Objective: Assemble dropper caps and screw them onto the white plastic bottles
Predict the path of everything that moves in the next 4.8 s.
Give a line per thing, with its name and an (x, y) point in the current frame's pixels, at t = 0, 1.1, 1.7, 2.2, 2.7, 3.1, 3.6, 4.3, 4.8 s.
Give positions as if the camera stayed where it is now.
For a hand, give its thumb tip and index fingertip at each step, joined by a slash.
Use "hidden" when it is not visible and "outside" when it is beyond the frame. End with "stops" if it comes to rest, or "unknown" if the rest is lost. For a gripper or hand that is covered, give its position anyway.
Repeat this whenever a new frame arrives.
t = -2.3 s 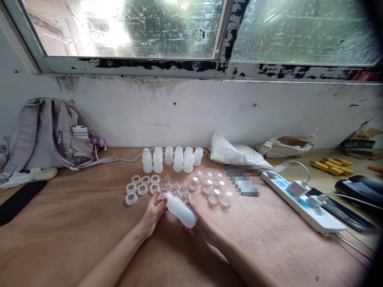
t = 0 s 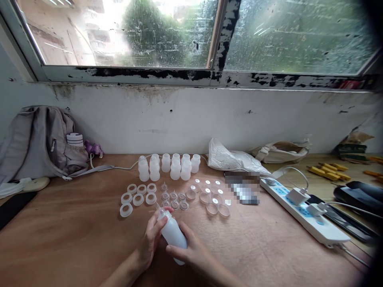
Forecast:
white plastic bottle: (174, 237) (169, 241) (170, 250) (169, 231) (161, 223) (166, 230) (166, 230) (171, 229) (163, 219)
screw collar with clear dropper tip: (163, 215) (156, 223) (159, 223) (164, 206) (157, 202) (166, 204) (167, 204) (185, 211) (181, 212)
clear plastic cover cap: (191, 193) (191, 193) (191, 193) (191, 193) (190, 194) (192, 195) (195, 195) (194, 204) (188, 212)
left hand: (165, 216)/(170, 210) (168, 225)/(166, 223) (169, 226)/(170, 224) (170, 217)/(175, 212) (159, 206)/(169, 211) (165, 210)/(175, 216) (168, 212)/(175, 218) (174, 230)/(175, 214) (166, 217)/(166, 208)
right hand: (170, 250)/(170, 232) (167, 259)/(161, 233) (165, 265)/(162, 247) (184, 217)/(178, 214) (192, 204)/(191, 188) (192, 201)/(191, 194) (193, 199)/(192, 191) (201, 201)/(197, 192) (194, 208)/(191, 202)

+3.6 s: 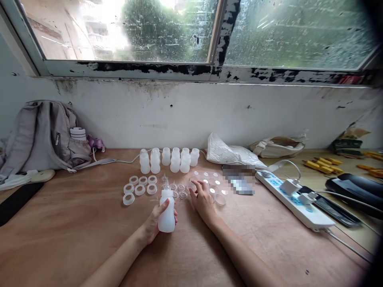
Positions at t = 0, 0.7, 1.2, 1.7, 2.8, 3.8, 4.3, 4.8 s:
white plastic bottle: (166, 214) (171, 213) (164, 205) (165, 207) (171, 215) (174, 214) (154, 191) (161, 161)
screw collar with clear dropper tip: (167, 192) (184, 198) (180, 199) (182, 212) (189, 218) (191, 213) (166, 181) (163, 150)
clear plastic cover cap: (193, 185) (192, 192) (186, 198) (192, 215) (198, 221) (199, 212) (171, 177) (164, 146)
left hand: (168, 199)/(175, 205) (173, 214)/(175, 201) (167, 203)/(166, 195) (167, 205)/(165, 199) (173, 212)/(168, 206) (176, 220)/(173, 204) (160, 197)/(152, 183) (152, 197)/(152, 190)
right hand: (192, 189)/(191, 182) (199, 189)/(195, 182) (192, 195)/(190, 191) (191, 195)/(187, 206) (194, 194)/(188, 211) (194, 190)/(192, 200) (170, 174)/(172, 168) (162, 151)/(163, 146)

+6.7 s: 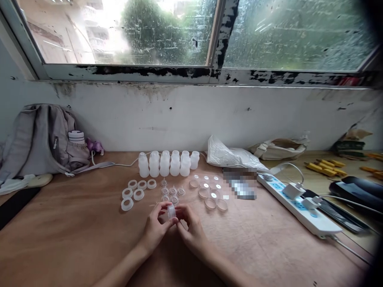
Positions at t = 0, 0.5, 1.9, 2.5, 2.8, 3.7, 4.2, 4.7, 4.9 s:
left hand: (176, 217)/(172, 204) (176, 220)/(171, 208) (169, 219)/(169, 220) (172, 218)/(172, 211) (171, 219)/(171, 212) (169, 219)/(168, 215) (169, 221)/(170, 215) (170, 217)/(171, 216) (170, 217)/(170, 216)
right hand: (177, 219)/(175, 209) (180, 213)/(180, 207) (173, 215)/(174, 220) (174, 214)/(171, 210) (175, 217)/(171, 213) (174, 219)/(170, 216) (175, 217)/(174, 218) (175, 216)/(176, 222) (174, 216)/(176, 222)

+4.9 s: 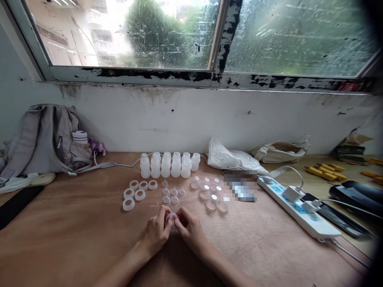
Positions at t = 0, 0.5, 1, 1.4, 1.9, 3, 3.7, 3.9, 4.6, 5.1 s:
white screw collar ring: (172, 218) (171, 217) (174, 216) (169, 215) (150, 200) (156, 198) (159, 203) (160, 203) (165, 204) (167, 203)
clear dropper tip: (172, 215) (172, 215) (174, 210) (165, 214) (148, 198) (151, 198) (154, 201) (156, 201) (162, 198) (163, 194)
white plastic bottle: (176, 167) (176, 167) (176, 167) (176, 167) (176, 167) (174, 210) (175, 210) (176, 211) (176, 224) (178, 225)
left hand: (171, 218)/(171, 217) (171, 219)/(173, 216) (167, 218)/(172, 212) (171, 215)/(172, 210) (154, 202)/(154, 193) (153, 196)/(153, 191) (160, 201)/(161, 198) (162, 202)/(163, 200) (164, 203)/(166, 195) (163, 204)/(168, 197)
right hand: (175, 217)/(177, 223) (176, 218)/(177, 222) (179, 209)/(178, 209) (176, 213)/(178, 214) (179, 172)/(178, 169) (174, 208)/(175, 192) (174, 219)/(173, 197) (174, 222)/(173, 199) (170, 220)/(170, 213) (179, 208)/(169, 218)

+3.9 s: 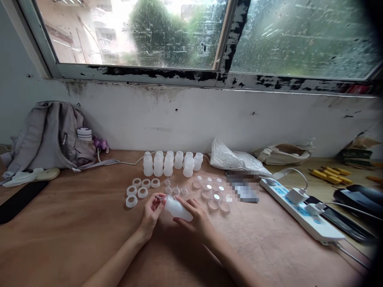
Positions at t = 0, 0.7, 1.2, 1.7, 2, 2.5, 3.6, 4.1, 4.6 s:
white screw collar ring: (163, 201) (168, 202) (170, 201) (179, 193) (186, 198) (185, 201) (192, 215) (191, 210) (192, 210)
clear dropper tip: (159, 199) (165, 196) (166, 192) (179, 186) (191, 192) (190, 197) (199, 215) (197, 210) (199, 209)
white plastic bottle: (178, 209) (178, 222) (181, 223) (179, 212) (175, 213) (172, 211) (175, 219) (174, 218) (174, 216)
left hand: (165, 200)/(165, 198) (167, 201)/(169, 193) (167, 202)/(171, 195) (180, 219)/(179, 205) (173, 212)/(177, 212) (173, 218)/(173, 204) (173, 207)/(176, 214) (173, 208)/(174, 214) (176, 214)/(172, 210)
right hand: (176, 220)/(176, 197) (173, 217)/(172, 211) (182, 206)/(172, 215) (180, 211)/(179, 199) (192, 197)/(187, 186) (187, 198)/(189, 203) (185, 215)/(190, 211) (186, 212)/(189, 211) (190, 206)/(190, 207)

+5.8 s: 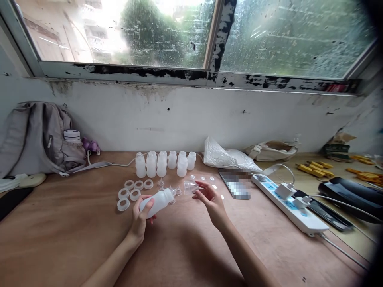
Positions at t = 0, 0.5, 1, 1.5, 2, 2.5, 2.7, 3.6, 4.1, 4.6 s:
white screw collar ring: (168, 195) (173, 199) (173, 202) (178, 214) (182, 223) (183, 222) (184, 223) (184, 227) (185, 228) (189, 221)
clear dropper tip: (176, 192) (180, 196) (180, 200) (185, 215) (189, 224) (190, 222) (190, 223) (190, 227) (191, 228) (195, 218)
white plastic bottle: (153, 204) (156, 207) (157, 208) (160, 215) (163, 222) (165, 222) (165, 222) (165, 225) (166, 229) (173, 226)
clear plastic cover cap: (190, 187) (181, 196) (179, 200) (187, 215) (191, 224) (192, 222) (192, 223) (192, 227) (193, 228) (197, 218)
left hand: (153, 199)/(152, 199) (156, 201)/(156, 202) (155, 201)/(156, 203) (161, 209)/(159, 208) (165, 215)/(162, 215) (166, 216)/(163, 216) (165, 217)/(163, 216) (165, 221)/(162, 216) (165, 225)/(163, 218) (175, 237)/(175, 217)
right hand: (197, 190)/(196, 182) (187, 200)/(188, 198) (184, 203)/(184, 197) (184, 202)/(181, 204) (181, 208)/(181, 213) (182, 208)/(181, 213) (182, 207)/(181, 214) (183, 207)/(182, 218) (182, 207)/(180, 218) (194, 194)/(195, 209)

